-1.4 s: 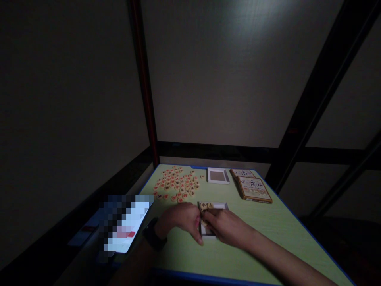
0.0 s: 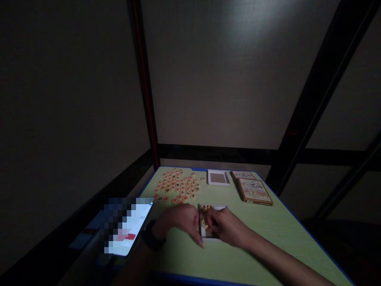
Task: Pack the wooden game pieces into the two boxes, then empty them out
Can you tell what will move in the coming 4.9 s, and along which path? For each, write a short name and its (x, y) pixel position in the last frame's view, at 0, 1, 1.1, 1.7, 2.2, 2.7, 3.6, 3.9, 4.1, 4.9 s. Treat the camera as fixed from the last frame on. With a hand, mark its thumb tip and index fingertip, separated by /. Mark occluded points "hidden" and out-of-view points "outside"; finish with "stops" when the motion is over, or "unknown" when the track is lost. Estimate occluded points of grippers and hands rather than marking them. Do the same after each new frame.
round wooden chess piece: (203, 179) (203, 179) (201, 178) (192, 174) (190, 174) hidden hidden hidden hidden (195, 174)
left hand: (201, 248)/(192, 233) (180, 203)/(179, 201) (183, 206)/(185, 206) (190, 210)/(193, 209) stops
right hand: (215, 229)/(212, 228) (212, 190)/(207, 188) (207, 180)/(201, 178) (192, 182)/(193, 181) (191, 178)/(190, 177) (191, 180)/(191, 177) (187, 174)/(182, 174) (186, 176)/(182, 177) (188, 178)/(184, 178) (198, 178)/(195, 180)

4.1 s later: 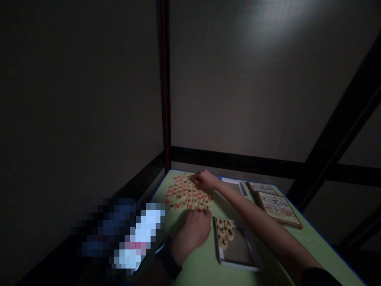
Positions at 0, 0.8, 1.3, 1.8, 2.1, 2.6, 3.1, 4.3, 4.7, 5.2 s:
round wooden chess piece: hidden (207, 181) (206, 181) (205, 183) (208, 184) (207, 188) (214, 188) (240, 243) (235, 247) (230, 246)
left hand: (204, 222)/(207, 217) (204, 222)/(207, 218) (204, 222)/(207, 217) (203, 222)/(207, 218) (204, 221)/(207, 217) (204, 222)/(207, 217) (204, 217)/(206, 216) (231, 208)/(230, 204) (231, 204)/(227, 208) (230, 204)/(227, 209)
right hand: (199, 185)/(195, 184) (210, 185)/(206, 187) (208, 187)/(204, 185) (209, 190)/(204, 189) (213, 191)/(207, 191) (213, 194)/(207, 195) (217, 192)/(213, 193) (251, 250)/(240, 245) (245, 253)/(239, 255) (238, 248)/(234, 252)

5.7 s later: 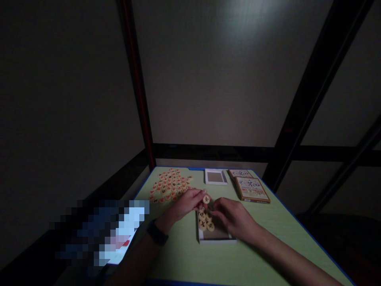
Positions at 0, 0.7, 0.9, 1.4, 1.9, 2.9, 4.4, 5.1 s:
round wooden chess piece: (206, 199) (211, 225) stops
left hand: (209, 192)/(208, 203) (199, 180)/(201, 192) (201, 181)/(201, 193) (201, 181)/(201, 194) (200, 184)/(199, 197) (152, 198)/(155, 196) (174, 190)/(180, 191) (177, 191)/(182, 190)
right hand: (214, 214)/(213, 212) (215, 230)/(215, 229) (216, 232)/(214, 228) (215, 230)/(212, 227) (213, 228)/(213, 226) (214, 215)/(215, 218) stops

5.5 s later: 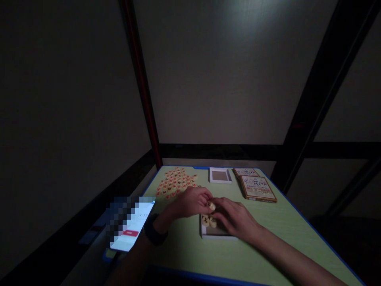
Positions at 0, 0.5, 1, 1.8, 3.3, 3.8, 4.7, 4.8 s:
pair of round wooden chess pieces: (212, 207) (213, 205) (214, 201) (214, 207) (213, 229) (210, 229) stops
left hand: (210, 212)/(210, 203) (211, 213)/(213, 204) (213, 209)/(213, 199) (217, 213)/(215, 202) (203, 245)/(198, 237) (208, 249)/(204, 243) (205, 248)/(201, 245) (201, 245)/(197, 242)
right hand: (215, 213)/(210, 203) (218, 211)/(213, 205) (221, 209)/(214, 197) (220, 211)/(212, 199) (210, 228)/(217, 228) (210, 228)/(210, 230) (213, 224)/(211, 229) (214, 222)/(212, 226)

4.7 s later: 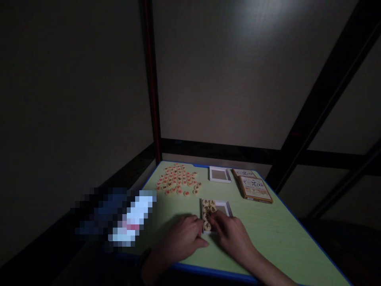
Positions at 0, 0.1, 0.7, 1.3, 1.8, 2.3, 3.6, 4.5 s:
round wooden chess piece: hidden hidden hidden hidden hidden (193, 191) (194, 181) (195, 180)
round wooden chess piece: hidden hidden hidden (197, 185) (198, 187) (200, 185) (200, 175) hidden
left hand: (206, 243)/(201, 239) (202, 240)/(198, 237) (198, 195)/(195, 191) (191, 192)/(193, 191) (191, 194)/(195, 191) (189, 194)/(197, 189) (194, 185)/(198, 179) (196, 177)/(196, 179)
right hand: (214, 221)/(210, 224) (215, 218)/(212, 222) (204, 188)/(193, 185) (200, 190)/(194, 182) (198, 191)/(193, 187) (206, 189)/(196, 182) (198, 179)/(197, 174) (196, 182)/(189, 176)

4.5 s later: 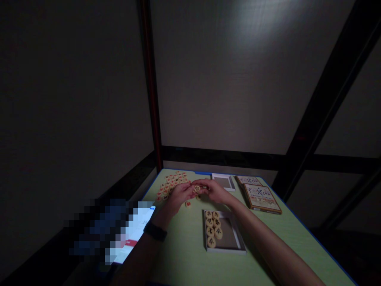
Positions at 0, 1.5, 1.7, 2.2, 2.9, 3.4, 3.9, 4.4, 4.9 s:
round wooden chess piece: (196, 189) hidden hidden (222, 236) (230, 234) (221, 242) stops
left hand: (198, 186)/(197, 188) (203, 194)/(203, 189) (202, 192)/(204, 187) (206, 194)/(207, 197) (207, 196)/(207, 196) (206, 197)/(206, 197) (203, 194)/(204, 196) (195, 202)/(194, 201) (188, 207)/(186, 196)
right hand: (198, 192)/(190, 185) (196, 194)/(193, 191) (209, 204)/(206, 200) (223, 241)/(221, 235) (226, 239)/(224, 231) (216, 252)/(217, 233) (219, 250)/(219, 238) (213, 195)/(205, 194) (196, 185)/(192, 186)

